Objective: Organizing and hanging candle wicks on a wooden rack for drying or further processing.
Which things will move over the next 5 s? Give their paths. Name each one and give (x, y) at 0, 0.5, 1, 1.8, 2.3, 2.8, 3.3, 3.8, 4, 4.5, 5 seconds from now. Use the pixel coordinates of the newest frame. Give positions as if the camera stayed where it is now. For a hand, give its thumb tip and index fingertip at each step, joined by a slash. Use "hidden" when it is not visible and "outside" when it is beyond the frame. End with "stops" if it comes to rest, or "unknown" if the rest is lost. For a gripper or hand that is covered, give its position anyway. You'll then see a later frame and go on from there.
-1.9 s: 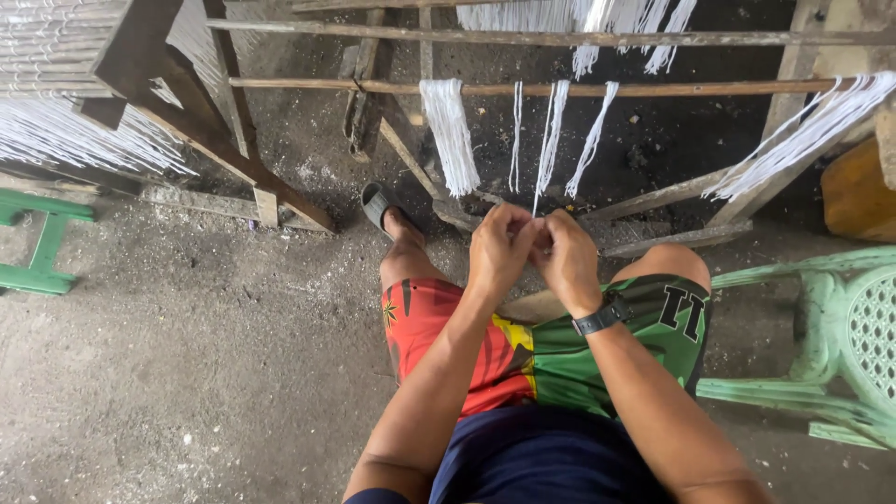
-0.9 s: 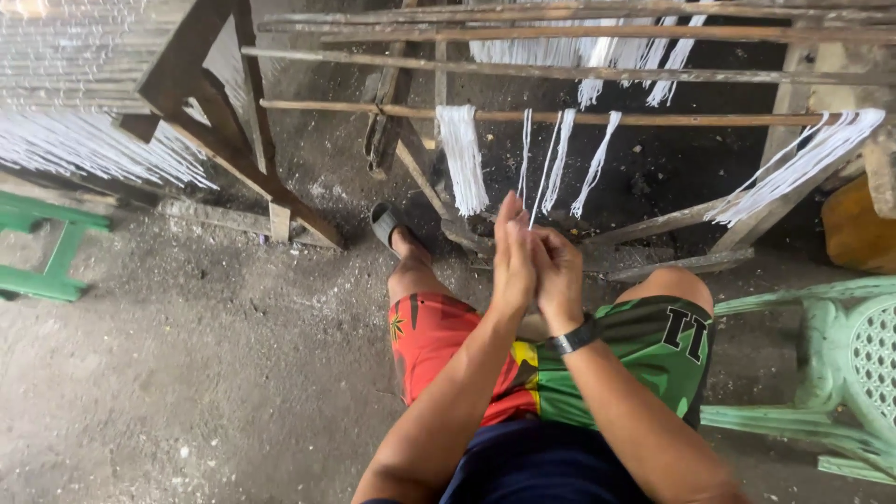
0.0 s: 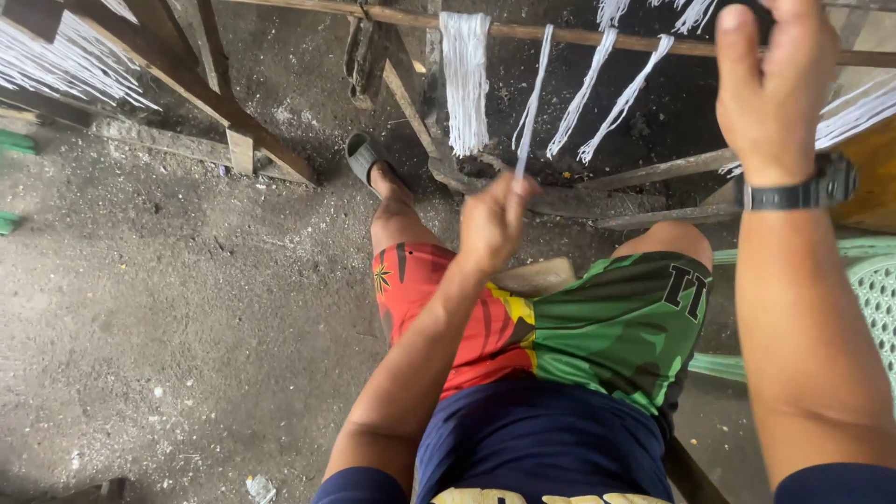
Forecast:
medium bunch of white wicks: (581, 92) (581, 92) (584, 116) (585, 137) (583, 139) (588, 138) (585, 137) (590, 137) (594, 138) (593, 134) (594, 131)
thin bunch of white wicks: (532, 101) (544, 86) stops
left hand: (521, 185)/(537, 195) (527, 244)/(522, 238) (563, 138)/(552, 108) (566, 191)/(564, 185) (568, 199)/(562, 194) (572, 202)/(562, 205) (543, 188)/(542, 181) (554, 185)/(556, 191) (535, 179)/(538, 184) (577, 204)/(573, 199) (552, 159)/(557, 155)
right hand: (738, 11)/outside (726, 92)/(721, 85) (578, 126)/(575, 102) (591, 159)/(580, 160) (576, 177)/(574, 164) (572, 180)/(572, 171) (586, 174)/(576, 166) (580, 171)/(582, 163) (588, 173)/(588, 167) (592, 168)/(584, 166) (586, 176)/(580, 162)

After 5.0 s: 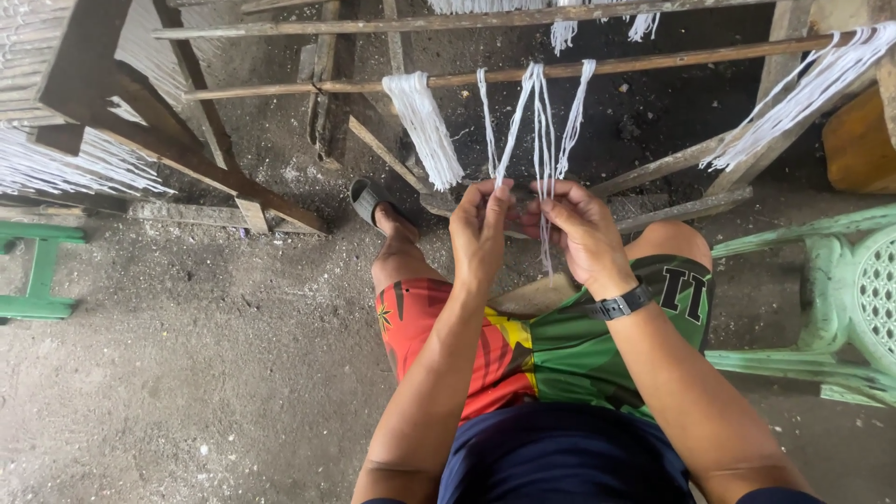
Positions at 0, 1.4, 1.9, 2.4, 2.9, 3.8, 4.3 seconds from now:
medium bunch of white wicks: (540, 157) (522, 150) (519, 152) (529, 155) (534, 156) stops
left hand: (505, 188)/(513, 183) (521, 191)/(523, 202) (515, 199)/(516, 209) (493, 202)/(512, 208) (512, 216)/(515, 222) (496, 236)/(487, 227) (527, 231)/(532, 248)
right hand: (542, 199)/(536, 186) (546, 173)/(531, 155) (536, 179)/(527, 165) (530, 186)/(529, 172) (516, 188)/(522, 186) (534, 205)/(537, 203) (527, 215)/(530, 212)

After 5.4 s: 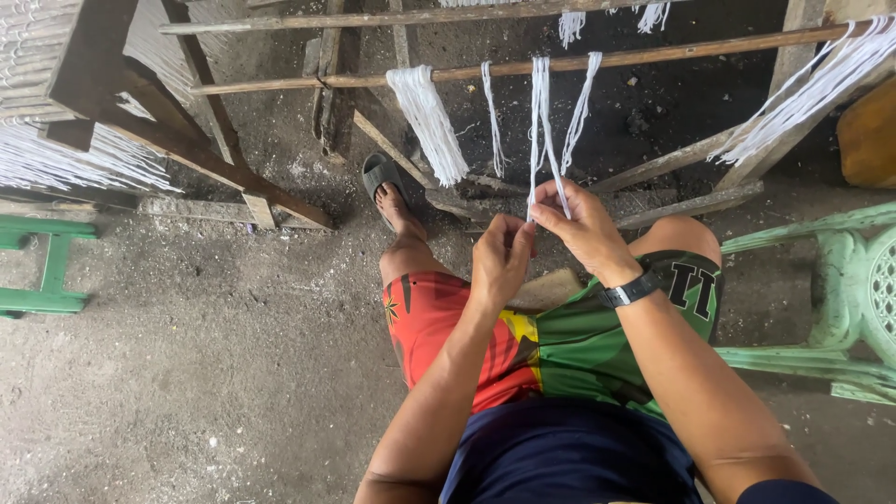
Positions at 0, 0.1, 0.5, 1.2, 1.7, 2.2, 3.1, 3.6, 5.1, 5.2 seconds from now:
medium bunch of white wicks: (542, 147) (541, 148) (547, 145) (545, 143) (548, 145) (547, 147) (542, 148) (566, 141) (557, 155) (554, 153)
left hand: (529, 225)/(530, 237) (531, 224)/(530, 237) (529, 218)/(531, 225) (537, 227)/(528, 234) (532, 215)/(533, 206) (466, 234)/(474, 232) (518, 220)/(518, 228) (432, 192)/(431, 196) (544, 122)/(551, 113) (541, 145)/(550, 134)
right hand: (528, 207)/(532, 199) (525, 206)/(527, 198) (525, 203)/(526, 200) (531, 195)/(535, 193) (532, 198)/(536, 196) (542, 200)/(543, 193) (528, 203)/(526, 198) (578, 190)/(579, 179) (567, 201)/(564, 189) (568, 202)/(568, 189)

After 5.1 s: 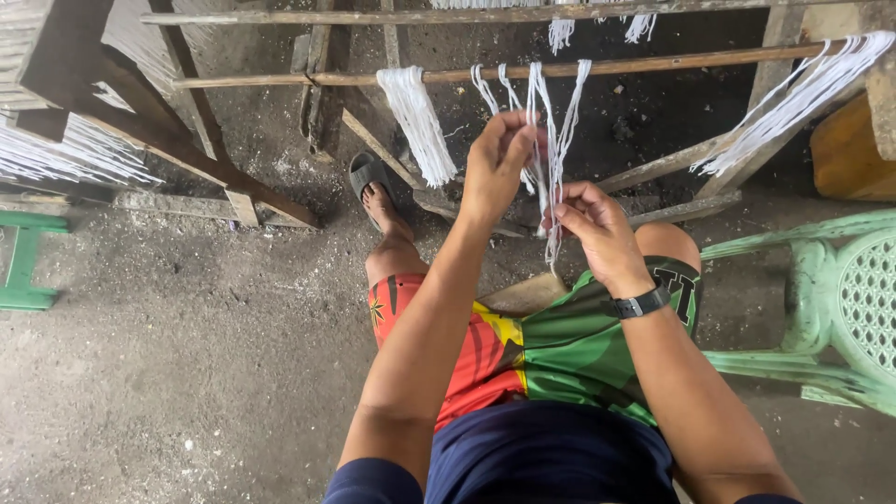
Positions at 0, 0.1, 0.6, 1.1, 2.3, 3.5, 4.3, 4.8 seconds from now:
medium bunch of white wicks: (543, 161) (540, 159) (537, 160) (543, 156) (542, 160) (570, 108) stops
thin bunch of white wicks: (494, 95) (494, 95) (494, 95) (494, 95) (494, 95) (487, 123) (502, 156) (502, 154)
left hand: (530, 129)/(538, 119) (527, 151)/(536, 140) (526, 212)/(536, 208) (550, 261)/(544, 261) (538, 188)/(536, 183) (474, 119)/(478, 99) (454, 127)/(459, 125) (503, 133)/(497, 139)
right hand: (552, 206)/(550, 194) (553, 207)/(553, 194) (549, 208)/(548, 189) (549, 203)/(539, 191) (545, 206)/(546, 195) (504, 133)/(513, 89) (513, 143)/(514, 136) (517, 149)/(518, 147)

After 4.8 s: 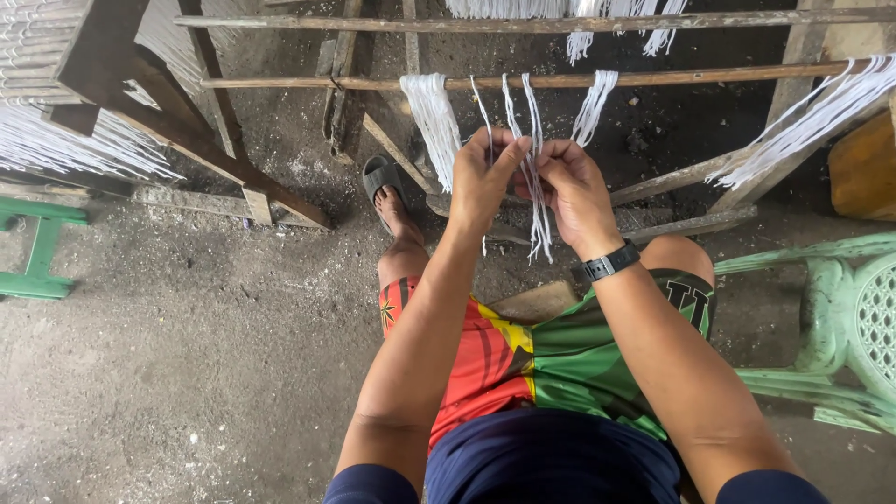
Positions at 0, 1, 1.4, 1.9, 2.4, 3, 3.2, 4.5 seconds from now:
thin bunch of white wicks: (526, 161) (529, 164) (524, 163) (533, 103) hidden hidden hidden hidden
left hand: (522, 141)/(515, 147) (509, 145)/(512, 150) (507, 138)/(490, 119) (560, 125)/(551, 104) (560, 114)/(564, 93) (563, 88)/(564, 56) (562, 77)/(562, 52) (563, 71)/(557, 49)
right hand: (535, 157)/(535, 155) (545, 170)/(542, 168) (542, 189)/(538, 184) (644, 90)/(645, 68) (641, 91)/(642, 67) (630, 92)/(631, 65) (746, 58)/(757, 36) (800, 54)/(789, 58)

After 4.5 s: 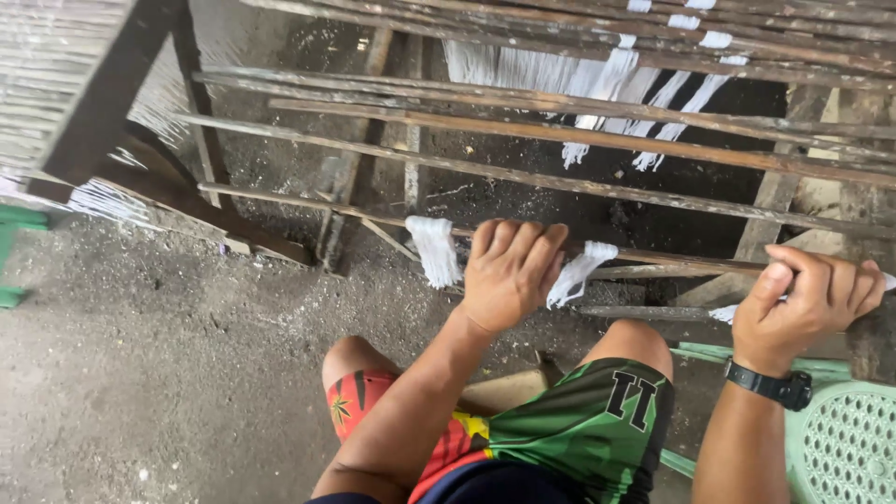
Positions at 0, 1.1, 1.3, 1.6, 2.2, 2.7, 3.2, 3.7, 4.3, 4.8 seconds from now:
thick bunch of long white wicks: (728, 312) (728, 312) (728, 312) (728, 312) (728, 312) (747, 272) (742, 275) (743, 266) (744, 274) (742, 274)
bare grey wooden stick: (574, 186) (622, 189) (613, 168) (644, 252) (615, 268) (553, 266) (567, 307) (556, 311) (564, 371) (568, 371)
left hand: (565, 248)/(561, 226) (570, 183)/(569, 167) (558, 180)/(557, 166) (434, 357)/(437, 353) (459, 378)/(463, 375) (421, 383)/(421, 375) (421, 396)/(421, 392) (418, 410)/(420, 411) (424, 431)/(423, 438) (424, 429)/(426, 427)
right hand: (780, 267)/(770, 252) (791, 255)/(767, 244) (797, 255)/(784, 245) outside (803, 305)/(841, 267) (770, 271)/(813, 265) (793, 262)/(808, 266) (810, 284)/(822, 273) (826, 274)/(829, 268) (826, 271)/(831, 265)

